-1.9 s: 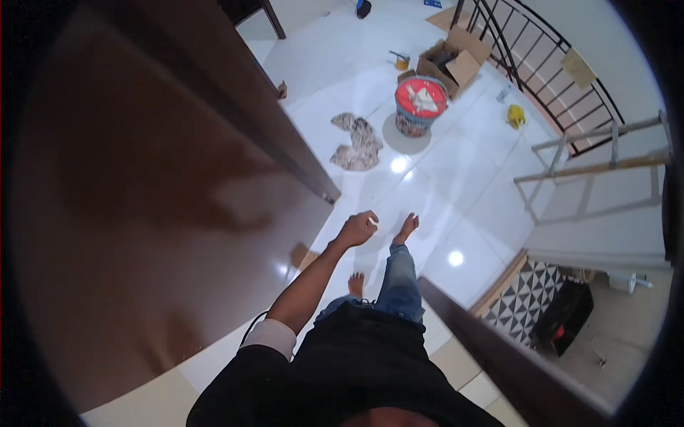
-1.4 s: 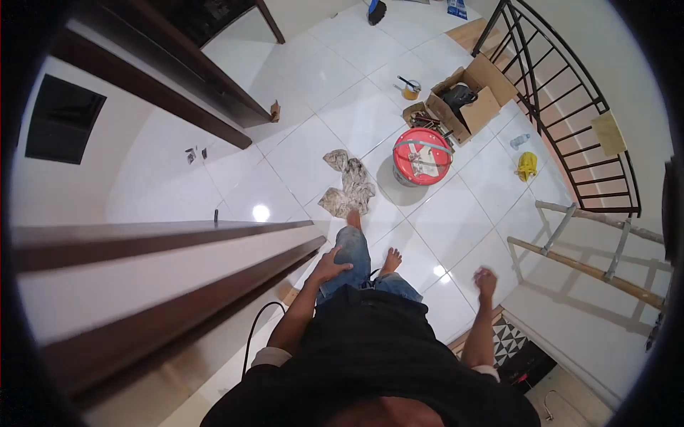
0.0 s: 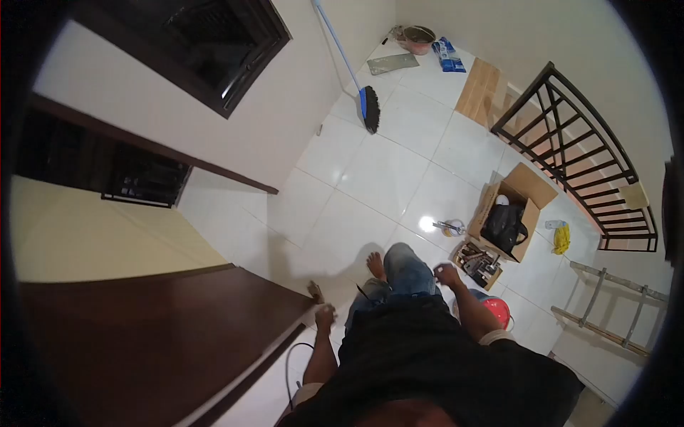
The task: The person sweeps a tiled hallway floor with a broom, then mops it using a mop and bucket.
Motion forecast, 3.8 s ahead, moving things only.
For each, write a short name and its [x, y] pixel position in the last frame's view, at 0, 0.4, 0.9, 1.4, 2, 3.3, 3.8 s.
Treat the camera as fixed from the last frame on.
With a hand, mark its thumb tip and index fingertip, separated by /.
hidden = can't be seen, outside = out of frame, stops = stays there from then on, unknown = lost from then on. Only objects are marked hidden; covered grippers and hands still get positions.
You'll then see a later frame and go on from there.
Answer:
blue broom with black bristles: [348, 67] [348, 67] [348, 67] outside [497, 155] outside outside
left hand: [332, 306]/[333, 306] outside/[305, 1] outside outside [495, 165]/[492, 161] outside outside
right hand: [434, 270]/[434, 270] [391, 44]/[392, 47] outside outside [453, 190]/[450, 186] outside outside

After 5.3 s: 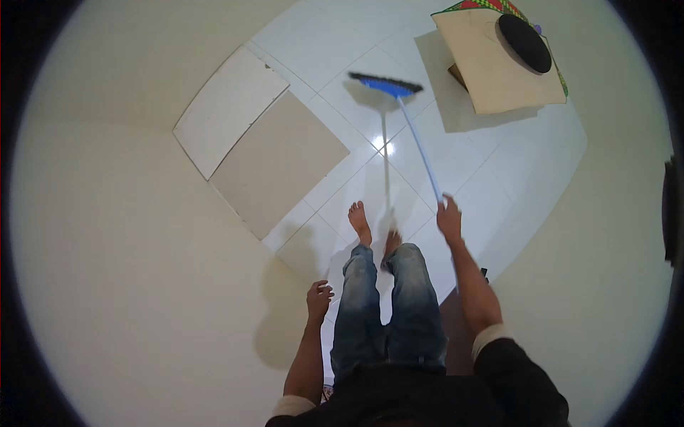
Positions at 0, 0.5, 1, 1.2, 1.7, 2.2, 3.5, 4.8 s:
blue broom with black bristles: [418, 143] [397, 26] [392, 148] [390, 185] [391, 188] [383, 170] [442, 187] [452, 176]
left hand: [328, 286]/[327, 281] [345, 81]/[343, 84] [373, 211]/[371, 210] [372, 242]/[370, 241] [369, 222]/[363, 217] [355, 216]/[351, 211] [392, 219]/[389, 214] [401, 200]/[399, 198]
right hand: [439, 200]/[443, 192] [405, 48]/[407, 45] [395, 162]/[397, 159] [393, 200]/[395, 197] [394, 212]/[397, 208] [384, 194]/[387, 189] [436, 194]/[438, 194] [444, 183]/[445, 182]

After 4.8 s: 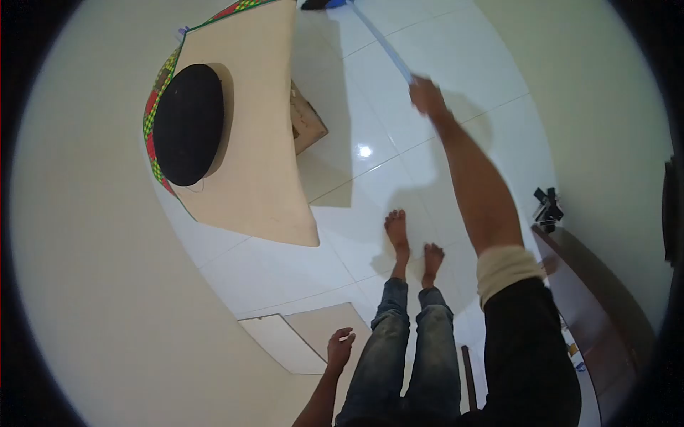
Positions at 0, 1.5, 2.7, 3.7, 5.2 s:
blue broom with black bristles: [390, 50] [530, 303] [473, 374] [400, 422] [390, 414]
left hand: [352, 336]/[350, 331] [395, 387]/[389, 378] [380, 414]/[375, 408] outside [304, 422]/[302, 416]
right hand: [415, 94]/[415, 86] [516, 348]/[518, 337] [483, 398]/[487, 389] outside [399, 419]/[396, 421]

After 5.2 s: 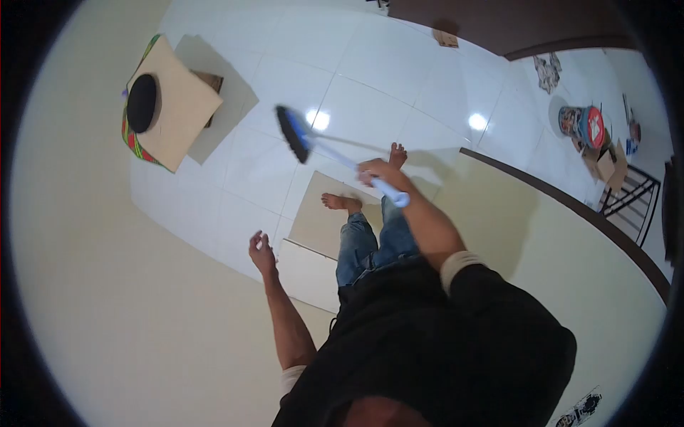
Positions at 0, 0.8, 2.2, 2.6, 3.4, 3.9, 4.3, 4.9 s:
blue broom with black bristles: [339, 156] [420, 60] [571, 136] [559, 135] [607, 178] [621, 190] [610, 184] [654, 190]
left hand: [268, 236]/[265, 232] [314, 118]/[309, 119] [522, 16]/[517, 13] [541, 31]/[536, 28] [603, 78]/[600, 75] [596, 82]/[592, 78] [595, 85]/[590, 80] [588, 42]/[584, 39]
right hand: [367, 167]/[369, 176] [447, 90]/[435, 87] [565, 138]/[564, 144] [552, 138]/[551, 142] [611, 178]/[606, 181] [632, 202]/[628, 197] [622, 190]/[618, 189] unknown

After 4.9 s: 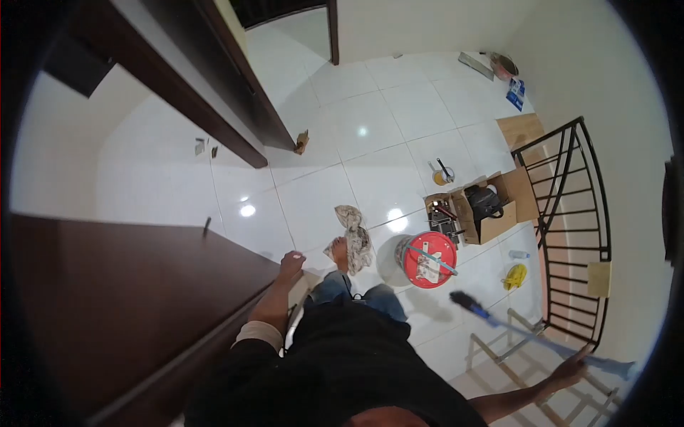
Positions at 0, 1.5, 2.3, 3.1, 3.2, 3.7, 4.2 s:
blue broom with black bristles: [534, 338] [376, 3] [394, 2] hidden hidden hidden hidden
left hand: [304, 257]/[302, 254] outside [399, 34]/[400, 36] [439, 140]/[437, 138] [447, 155]/[444, 152] [457, 363]/[458, 365] [463, 358]/[462, 354]
right hand: [583, 349]/[586, 351] [429, 126]/[427, 127] [390, 90]/[388, 93] [389, 259]/[390, 262] [379, 271]/[380, 273] [338, 269]/[337, 263] [385, 409]/[385, 406]

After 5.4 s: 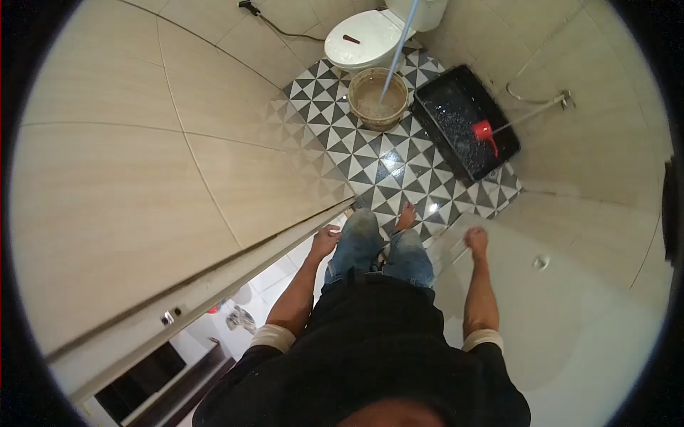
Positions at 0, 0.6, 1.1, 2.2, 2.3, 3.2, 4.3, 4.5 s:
blue-handled string mop with pink head: [399, 49] [399, 49] [390, 32] [415, 23] [423, 30] outside [439, 30] [462, 61]
left hand: [341, 235]/[340, 230] [352, 210]/[351, 208] [388, 191]/[385, 191] [383, 229]/[384, 231] [388, 243]/[390, 245] [411, 77]/[397, 74] [352, 114]/[358, 93] [331, 116]/[335, 97]
right hand: [470, 227]/[468, 232] [423, 51]/[430, 56] [379, 33]/[381, 36] [381, 28]/[386, 39] [387, 39]/[391, 49] unknown

